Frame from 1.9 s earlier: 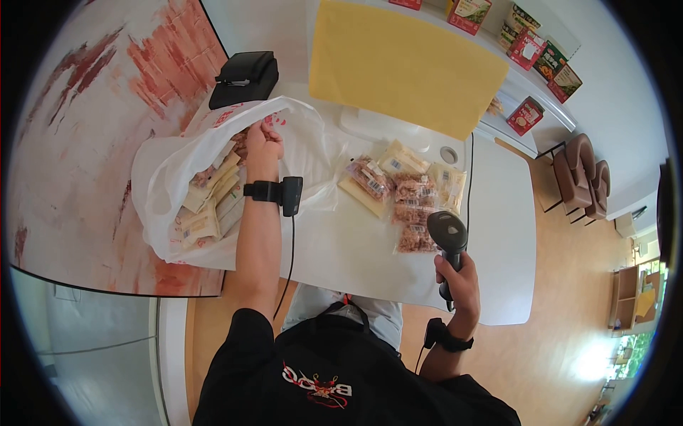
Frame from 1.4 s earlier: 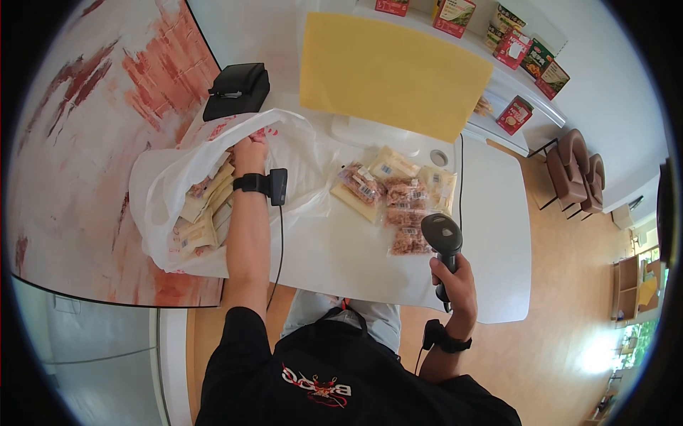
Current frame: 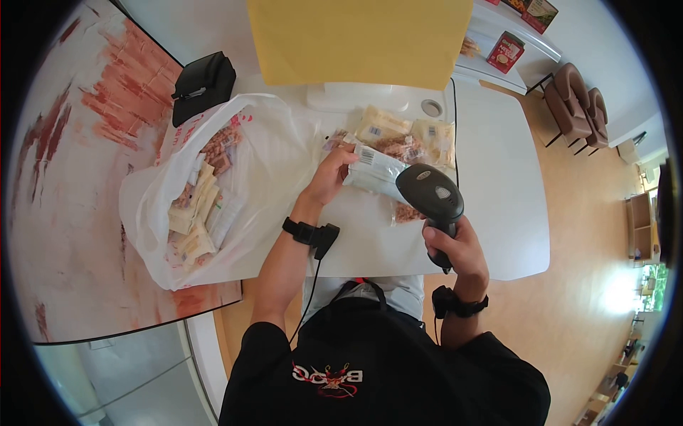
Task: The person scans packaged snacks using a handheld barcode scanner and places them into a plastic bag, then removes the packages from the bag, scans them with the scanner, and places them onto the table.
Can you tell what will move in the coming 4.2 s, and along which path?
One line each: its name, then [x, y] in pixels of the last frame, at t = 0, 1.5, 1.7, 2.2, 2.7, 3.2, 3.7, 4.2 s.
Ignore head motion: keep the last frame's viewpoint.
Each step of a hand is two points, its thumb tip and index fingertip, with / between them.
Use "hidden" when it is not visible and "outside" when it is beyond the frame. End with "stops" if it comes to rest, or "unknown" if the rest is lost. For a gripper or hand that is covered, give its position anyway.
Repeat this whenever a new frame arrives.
white snack packet with green print: [376, 173] [332, 115] stops
clear packet of brown crisp snack with purple label: [222, 145] [222, 145] [222, 145] [222, 145] [217, 144] [261, 132] [290, 126] [335, 156]
left hand: [352, 154]/[370, 150] [247, 142]/[237, 141] [243, 140]/[232, 137] [234, 140]/[231, 133] [231, 138]/[235, 129] [260, 133]/[267, 135] [306, 129]/[309, 119] [337, 151]/[337, 136]

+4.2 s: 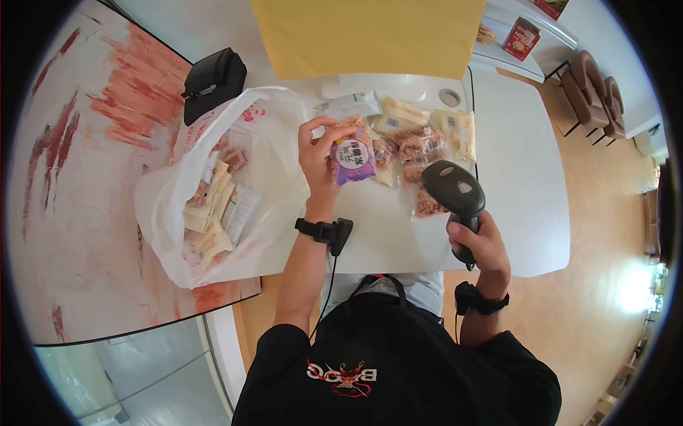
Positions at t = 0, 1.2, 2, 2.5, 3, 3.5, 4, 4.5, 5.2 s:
black handheld barcode scanner: [456, 194] [451, 193] [452, 189] [460, 188] [463, 190] [463, 190] [468, 192] [460, 194] [484, 192]
clear packet of brown crisp snack with purple label: [351, 150] [382, 146] [371, 125] stops
white snack packet with green print and red logo: hidden hidden hidden hidden hidden hidden [347, 140] [384, 141] [359, 132]
left hand: [353, 144]/[353, 129] [368, 148]/[372, 132] [362, 138]/[360, 131] [218, 160]/[224, 151] [199, 160]/[202, 161] [209, 163]/[213, 164] [302, 131]/[320, 109] [340, 128]/[353, 118] [317, 129]/[320, 127]
right hand: [450, 227]/[450, 221] [442, 227]/[444, 220] [445, 216]/[447, 215] [452, 216]/[451, 206] [455, 215]/[458, 215] [455, 216]/[458, 215] [460, 219]/[463, 220] [451, 226]/[454, 218] [474, 218]/[476, 219]

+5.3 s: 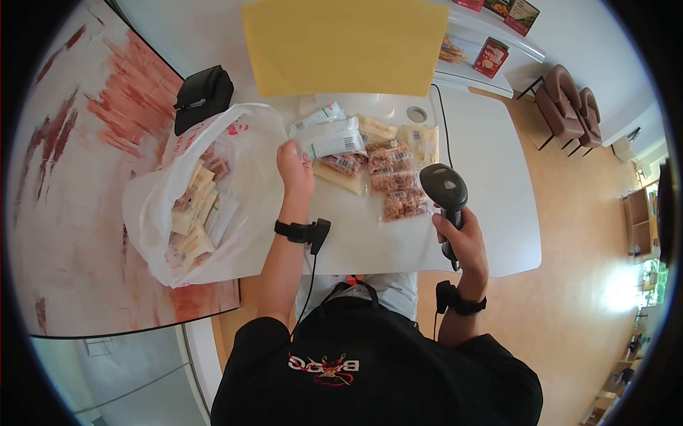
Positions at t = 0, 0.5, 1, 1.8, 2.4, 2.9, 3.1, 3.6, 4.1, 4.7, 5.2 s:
black handheld barcode scanner: [445, 193] [439, 196] [426, 193] [432, 192] [427, 197] [434, 190] [434, 189] [432, 190] [428, 190] [431, 192] [433, 193]
white snack packet with green print and red logo: [329, 140] [332, 196] [351, 206] [335, 220] stops
pale yellow wafer packet: hidden hidden hidden hidden [340, 161] [328, 173] [328, 198] [347, 190] stops
left hand: [291, 139]/[293, 138] [309, 172]/[307, 174] [352, 214]/[351, 198] [208, 171]/[213, 169] [300, 174]/[316, 164] [288, 183]/[303, 176] [284, 201]/[293, 210] [319, 197]/[320, 218] [261, 170]/[271, 168] [219, 162]/[223, 160] [229, 164]/[228, 159]
right hand: [436, 216]/[440, 218] [431, 219]/[435, 219] [420, 217]/[421, 214] [425, 217]/[426, 211] [421, 224]/[422, 217] [425, 217]/[426, 214] [427, 214]/[428, 213] [424, 216]/[425, 213] [421, 213]/[421, 211] [425, 215]/[426, 214] [427, 216]/[427, 215]

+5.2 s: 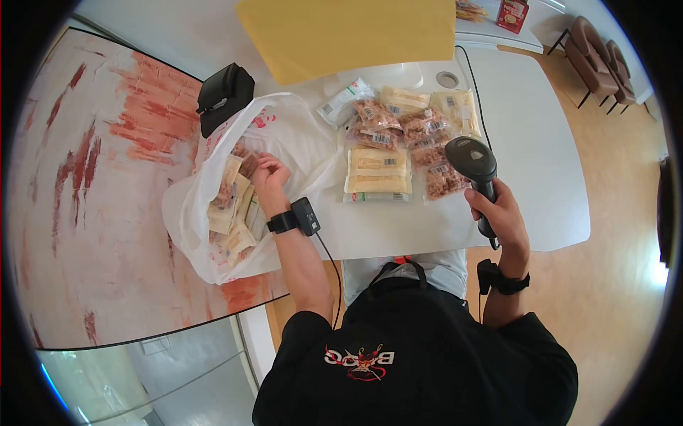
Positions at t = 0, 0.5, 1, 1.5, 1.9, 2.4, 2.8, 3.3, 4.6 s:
black handheld barcode scanner: [473, 165] [469, 166] [465, 165] [467, 166] [465, 165] [457, 177] [488, 165] [526, 161] [466, 121]
clear packet of brown crisp snack: [251, 164] [248, 163] [277, 157] [263, 161] [306, 127] [371, 136] [381, 142] [475, 151] [439, 151]
left hand: [260, 157]/[259, 152] [258, 154]/[255, 154] [278, 157]/[288, 156] [263, 155]/[279, 149] [307, 140]/[314, 137] [370, 163]/[371, 162] [376, 175]/[371, 172] [461, 158]/[442, 155] [449, 188]/[457, 151]
right hand: [468, 191]/[469, 190] [465, 192]/[466, 191] [462, 193]/[463, 190] [462, 195]/[463, 190] [460, 196]/[461, 189] [456, 211]/[455, 197] [480, 197]/[482, 184] [517, 180]/[516, 179] [482, 143]/[463, 136]

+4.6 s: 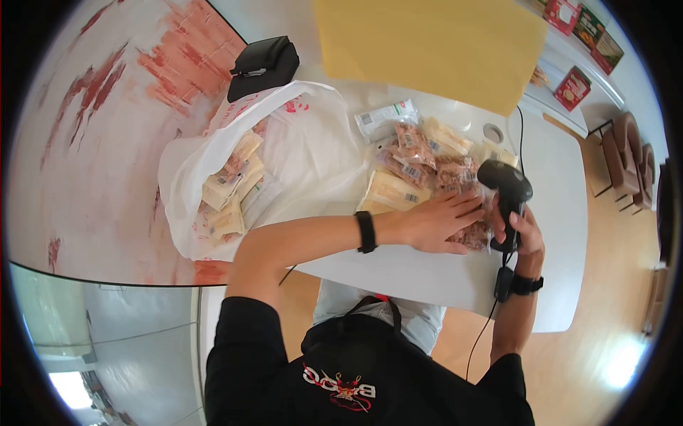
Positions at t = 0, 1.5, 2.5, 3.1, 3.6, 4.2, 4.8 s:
black handheld barcode scanner: [506, 187] [498, 202] [505, 201] [527, 191] [507, 198] stops
clear packet of brown crisp snack: hidden [306, 147] [446, 190] [472, 198] [464, 213] [470, 215] [470, 215]
left hand: [462, 246]/[483, 211] [314, 160]/[310, 153] [442, 191]/[445, 183] [465, 221]/[466, 181] [445, 257]/[471, 212] [319, 132]/[317, 124] [246, 145]/[248, 134]
right hand: [514, 216]/[496, 200] [511, 233]/[490, 217] [515, 228]/[496, 215] [540, 212]/[514, 201] [525, 223]/[497, 211] [520, 216]/[494, 209] [519, 216]/[494, 209]

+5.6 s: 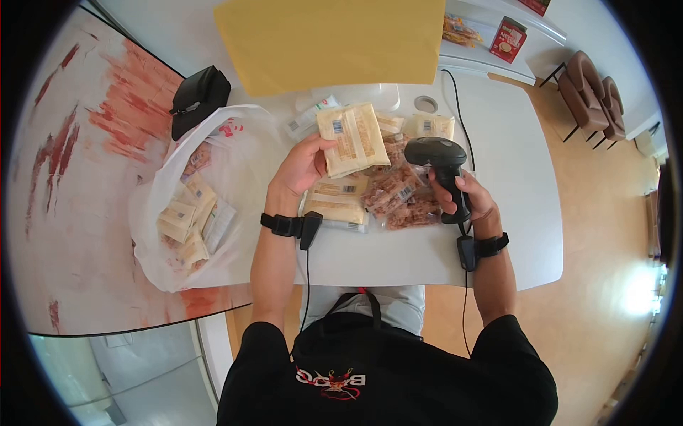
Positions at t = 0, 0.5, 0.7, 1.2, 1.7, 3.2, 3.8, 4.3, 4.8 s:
black handheld barcode scanner: [438, 160] [439, 161] [443, 153] [440, 153] [438, 155] [428, 161] [445, 166] [466, 216] [474, 223]
pale yellow wafer packet: [352, 140] [364, 178] [335, 155] [300, 186] [320, 205] stops
clear packet of brown crisp snack with purple label: [197, 158] [197, 158] [197, 158] [197, 158] [197, 158] [301, 150] [330, 156] [324, 152] [351, 187]
left hand: [332, 137]/[344, 132] [356, 169]/[366, 168] [321, 151]/[331, 148] [285, 201]/[288, 184] [319, 211]/[332, 214] [286, 148]/[318, 140] [336, 153]/[357, 146] [314, 145]/[343, 139] [349, 191]/[351, 168]
right hand: [459, 178]/[434, 178] [459, 187]/[432, 181] [462, 175]/[436, 173] [458, 171]/[434, 171] [455, 170]/[432, 171] [439, 178]/[425, 177] [438, 197]/[439, 191] [455, 238]/[463, 226] [461, 244]/[469, 245]

